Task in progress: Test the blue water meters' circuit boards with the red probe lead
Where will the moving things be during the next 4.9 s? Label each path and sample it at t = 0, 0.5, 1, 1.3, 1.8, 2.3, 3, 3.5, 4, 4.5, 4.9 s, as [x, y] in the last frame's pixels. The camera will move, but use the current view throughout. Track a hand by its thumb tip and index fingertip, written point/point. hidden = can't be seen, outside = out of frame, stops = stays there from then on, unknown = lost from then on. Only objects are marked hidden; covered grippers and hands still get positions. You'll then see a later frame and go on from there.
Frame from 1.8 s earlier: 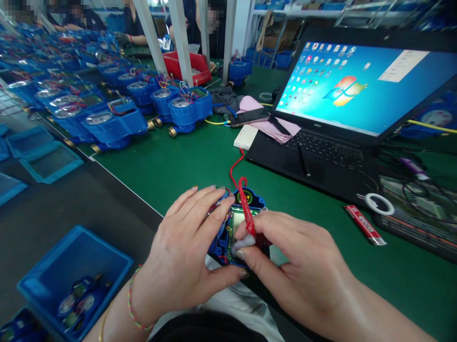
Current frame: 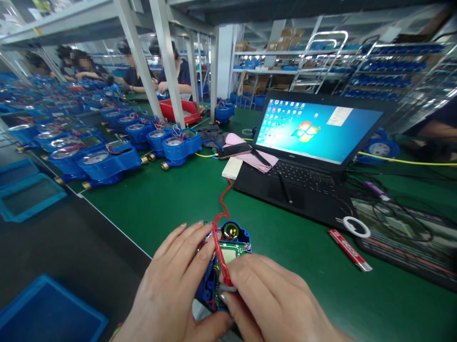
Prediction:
red probe lead with grey connector: [226, 273] [225, 273] [228, 268] [238, 260] [237, 260] [235, 265] [231, 272] [229, 273] [231, 267] stops
left hand: [218, 299]/[221, 240] [220, 298]/[221, 239] [229, 305]/[224, 242] [232, 313]/[223, 242] [232, 305]/[225, 239] [230, 307]/[224, 240] [228, 303]/[225, 240] [228, 305]/[225, 242] [232, 305]/[223, 241] [234, 310]/[222, 241] [234, 309]/[222, 241]
right hand: [235, 282]/[225, 292] [236, 285]/[223, 291] [236, 286]/[224, 294] [236, 281]/[230, 290] [235, 281]/[231, 294] [234, 281]/[231, 296] [235, 287]/[224, 294] [236, 283]/[227, 300] [233, 287]/[229, 301] [232, 288]/[230, 300] [232, 285]/[229, 297]

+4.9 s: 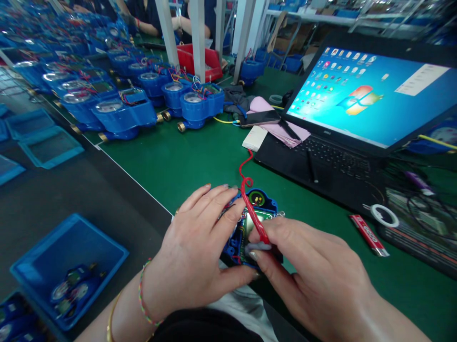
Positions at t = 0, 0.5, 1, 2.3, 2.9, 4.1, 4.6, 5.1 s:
red probe lead with grey connector: [261, 231] [257, 232] [256, 232] [261, 230] [261, 231] [290, 208] [327, 212] [408, 211]
left hand: [254, 264]/[248, 204] [250, 260]/[250, 204] [248, 259]/[249, 206] [253, 261]/[248, 205] [253, 260]/[249, 205] [256, 268]/[248, 197] [270, 249]/[270, 245] [260, 228]/[258, 279]
right hand: [261, 245]/[257, 254] [260, 244]/[248, 248] [262, 245]/[249, 249] [262, 244]/[260, 255] [259, 246]/[256, 254] [264, 235]/[267, 235] [298, 252]/[288, 232] [365, 239]/[344, 219]

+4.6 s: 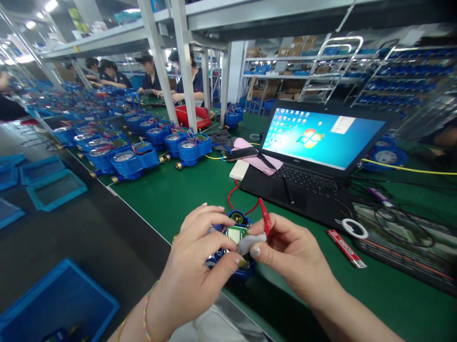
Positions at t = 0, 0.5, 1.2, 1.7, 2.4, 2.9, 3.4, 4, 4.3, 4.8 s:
red probe lead with grey connector: [266, 223] [297, 217] [286, 224] [305, 215] [327, 204] [314, 216] [308, 203] [315, 222] [311, 224] [312, 231]
red lighter: [346, 249] [346, 249] [346, 249] [346, 249] [328, 239] [359, 260] [357, 245] [351, 254] [352, 258] [343, 255]
left hand: [238, 254]/[239, 252] [221, 234]/[225, 270] [250, 253]/[251, 259] unknown
right hand: [246, 249]/[250, 241] [273, 234]/[275, 227] [272, 249]/[266, 237] unknown

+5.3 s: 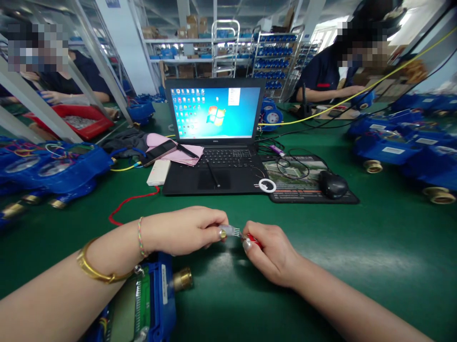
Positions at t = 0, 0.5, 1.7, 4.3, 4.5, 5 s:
red probe lead with grey connector: [223, 231] [222, 232] [216, 214] [104, 224] [232, 240] [245, 244]
red lighter: [252, 239] [252, 238] [230, 235] stops
dark grey cloth: [127, 143] [127, 143] [127, 143] hidden outside outside
left hand: [228, 236]/[218, 245] [229, 236]/[219, 246] [217, 224]/[217, 228] [101, 235]/[140, 203] [219, 253]/[236, 227] [240, 252]/[242, 250]
right hand: [244, 241]/[250, 250] [245, 240]/[250, 250] [248, 219]/[242, 220] unknown

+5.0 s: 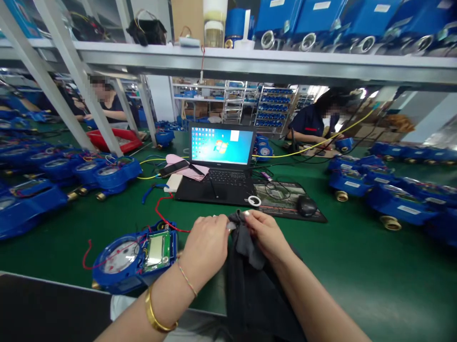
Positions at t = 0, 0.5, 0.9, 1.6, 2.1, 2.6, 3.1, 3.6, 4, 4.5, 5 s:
red probe lead with grey connector: [230, 226] [229, 224] [228, 223] [200, 209] [197, 219] [173, 210] [168, 202] [162, 214] [163, 232] [162, 236] [160, 240]
blue water meter with exposed circuit board: [137, 258] [137, 258] [137, 258] [137, 258] [137, 258] [137, 258] [137, 258] [145, 264] [147, 258] stops
dark grey cloth: [257, 280] [253, 276] [269, 278] [300, 224] [225, 251] stops
left hand: [226, 228]/[228, 231] [224, 228]/[226, 230] [222, 227]/[225, 230] [197, 214]/[204, 206] [197, 221]/[202, 219] [168, 223]/[177, 217] [154, 224]/[153, 245] [160, 283]/[140, 238] [162, 281]/[141, 240] [161, 275]/[141, 239] [162, 275]/[142, 239]
right hand: [242, 213]/[239, 222] [231, 220]/[234, 227] [263, 206]/[260, 215] [324, 189]/[332, 158] [217, 213]/[216, 226] [171, 211]/[177, 217] [144, 221]/[154, 213] [149, 241]/[147, 235] [153, 255]/[151, 253] [150, 258]/[148, 256] [154, 261]/[148, 257]

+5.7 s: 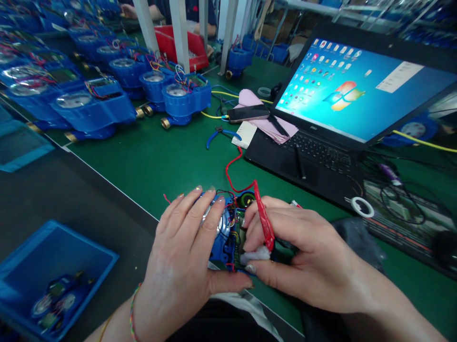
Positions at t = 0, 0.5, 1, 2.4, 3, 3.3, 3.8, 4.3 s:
red probe lead with grey connector: [267, 233] [277, 255] [287, 233] [270, 228] [267, 232] [263, 235] stops
blue water meter with exposed circuit board: [232, 235] [226, 233] [225, 230] [230, 224] stops
left hand: [252, 274]/[225, 205] [253, 275]/[224, 207] [256, 272]/[224, 203] [254, 266]/[224, 202] [253, 264]/[225, 200] [249, 262]/[223, 203] [252, 264]/[224, 201] [250, 258]/[225, 200]
right hand: [251, 257]/[258, 263] [256, 266]/[248, 264] [256, 254]/[249, 248] [251, 248]/[251, 256] [250, 249]/[246, 253] stops

